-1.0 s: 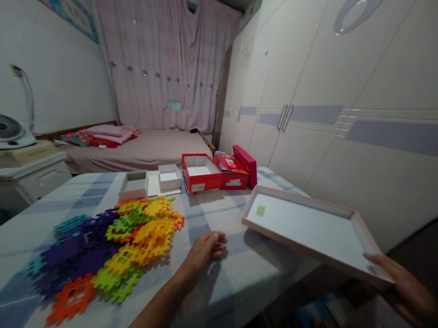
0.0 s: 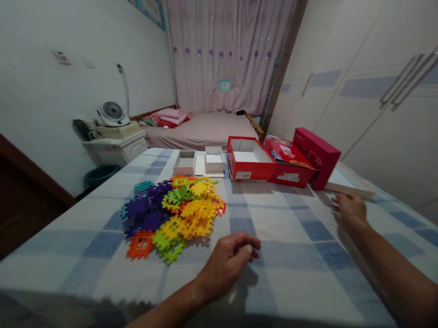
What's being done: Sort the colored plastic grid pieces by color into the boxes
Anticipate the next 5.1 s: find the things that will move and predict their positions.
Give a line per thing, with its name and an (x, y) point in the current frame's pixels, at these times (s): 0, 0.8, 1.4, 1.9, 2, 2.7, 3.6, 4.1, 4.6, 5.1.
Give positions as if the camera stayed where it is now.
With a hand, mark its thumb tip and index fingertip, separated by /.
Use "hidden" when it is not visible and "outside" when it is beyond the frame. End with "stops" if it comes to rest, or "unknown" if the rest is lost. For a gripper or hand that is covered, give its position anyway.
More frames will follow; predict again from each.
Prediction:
pile of multicolored plastic grid pieces: (172, 213) (175, 212) (190, 211) (201, 214) (202, 213) (207, 216) (216, 224) (213, 225) (216, 225) (222, 228)
left hand: (253, 246)/(262, 246) (145, 192)/(141, 185) (184, 192)/(190, 181) (237, 202)/(247, 195) (242, 198)/(250, 193) (200, 182)/(193, 177) (222, 168)/(222, 164) (217, 177)/(211, 174) (222, 180)/(216, 176) (248, 187)/(248, 180)
right hand: (335, 194)/(332, 191) (259, 205)/(257, 197) (237, 217)/(236, 199) (249, 206)/(250, 191) (253, 205)/(252, 192) (248, 208)/(246, 195) (254, 203)/(250, 196) (251, 204)/(248, 195) (251, 203)/(249, 194) (262, 196)/(260, 190)

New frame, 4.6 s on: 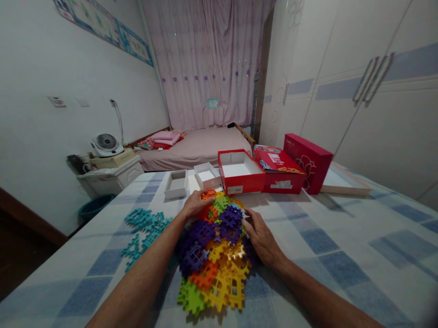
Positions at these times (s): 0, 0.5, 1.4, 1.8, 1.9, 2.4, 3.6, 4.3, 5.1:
pile of multicolored plastic grid pieces: (214, 250) (220, 253) (222, 253) (225, 252) (225, 252) (225, 252) (225, 252) (225, 252) (218, 251)
left hand: (214, 198)/(209, 194) (240, 203)/(240, 195) (232, 202)/(233, 204) (235, 199)/(237, 197) (218, 195)/(222, 192) (217, 192)/(220, 181) (232, 184)/(232, 180) (221, 186)/(221, 171) (181, 212)/(172, 203)
right hand: (245, 220)/(242, 210) (255, 211)/(254, 203) (261, 208)/(259, 202) (266, 206)/(264, 200) (266, 207)/(264, 200) (264, 207)/(263, 202) (262, 209)/(260, 203) (261, 210)/(258, 204) (260, 210)/(257, 204)

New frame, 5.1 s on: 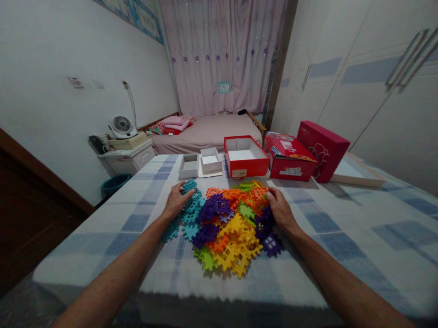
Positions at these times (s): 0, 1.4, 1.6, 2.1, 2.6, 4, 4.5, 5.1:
pile of multicolored plastic grid pieces: (226, 224) (233, 220) (235, 223) (242, 224) (235, 224) (238, 223) (239, 223) (235, 220)
left hand: (194, 189)/(186, 182) (215, 228)/(208, 201) (217, 212)/(220, 200) (255, 204)/(252, 186) (224, 185)/(216, 178) (252, 298)/(265, 253) (262, 215)/(257, 191) (212, 265)/(205, 219)
right hand: (268, 191)/(265, 187) (267, 193)/(263, 190) (267, 193)/(263, 190) (282, 186)/(272, 184) (276, 187)/(268, 186) (272, 189)/(266, 187) stops

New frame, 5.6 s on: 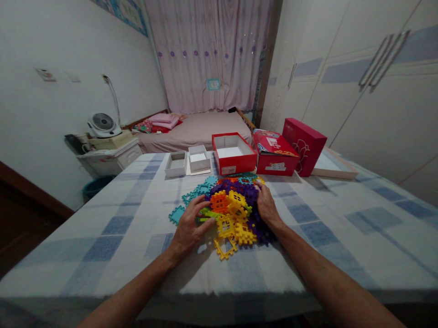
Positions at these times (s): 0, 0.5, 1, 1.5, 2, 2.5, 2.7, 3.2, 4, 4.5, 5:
left hand: (213, 218)/(211, 206) (211, 196)/(201, 183) (211, 191)/(205, 181) (235, 178)/(227, 165) (220, 230)/(218, 194) (227, 247)/(227, 211) (220, 222)/(222, 203) (205, 192)/(205, 188) (203, 184)/(204, 188) (204, 186)/(205, 189) (205, 189)/(205, 190)
right hand: (257, 186)/(254, 184) (255, 186)/(252, 184) (257, 185)/(254, 183) (259, 184)/(254, 182) (250, 189)/(251, 174) (233, 210)/(230, 193) (254, 206)/(250, 190) (285, 205)/(280, 195) (260, 203)/(261, 201) (276, 234)/(271, 196) (273, 236)/(268, 210)

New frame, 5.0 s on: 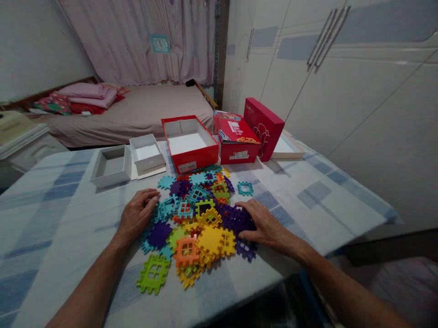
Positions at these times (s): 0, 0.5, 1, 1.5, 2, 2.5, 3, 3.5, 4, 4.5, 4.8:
bunch of purple grid pieces: (237, 218) (249, 204) (289, 172) stops
bunch of purple grid pieces: (246, 247) (246, 247) (246, 247) (246, 246) (256, 236) (234, 228) (237, 233) (242, 222) (231, 186) (254, 173) (290, 176)
right hand: (240, 235)/(235, 207) (251, 214)/(252, 201) (285, 177)/(292, 172) (246, 254)/(235, 218) (252, 229)/(251, 225) (229, 229)/(226, 215) (235, 222)/(232, 211) (245, 233)/(231, 209) (232, 198)/(223, 172) (249, 181)/(247, 167) (280, 168)/(290, 154)

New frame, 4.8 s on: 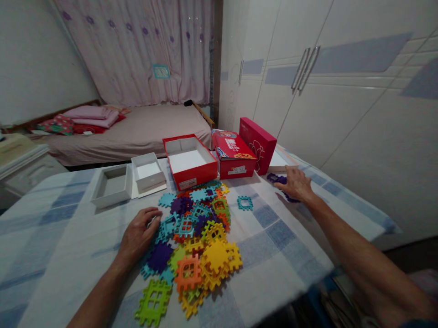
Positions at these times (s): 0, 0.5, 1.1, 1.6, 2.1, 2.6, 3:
bunch of purple grid pieces: (203, 224) (202, 222) (216, 199) (218, 209) (219, 205) (272, 179) (273, 180)
left hand: (160, 216)/(163, 215) (160, 216)/(164, 215) (161, 216)/(165, 209) (184, 229)/(192, 214) (185, 232)/(194, 223) (169, 223)/(175, 215) (155, 215)/(161, 210)
right hand: (277, 181)/(285, 168) (206, 224)/(203, 214) (224, 196)/(226, 199) (217, 211)/(216, 209) (218, 209)/(217, 205) (270, 179)/(271, 173) (264, 181)/(260, 172)

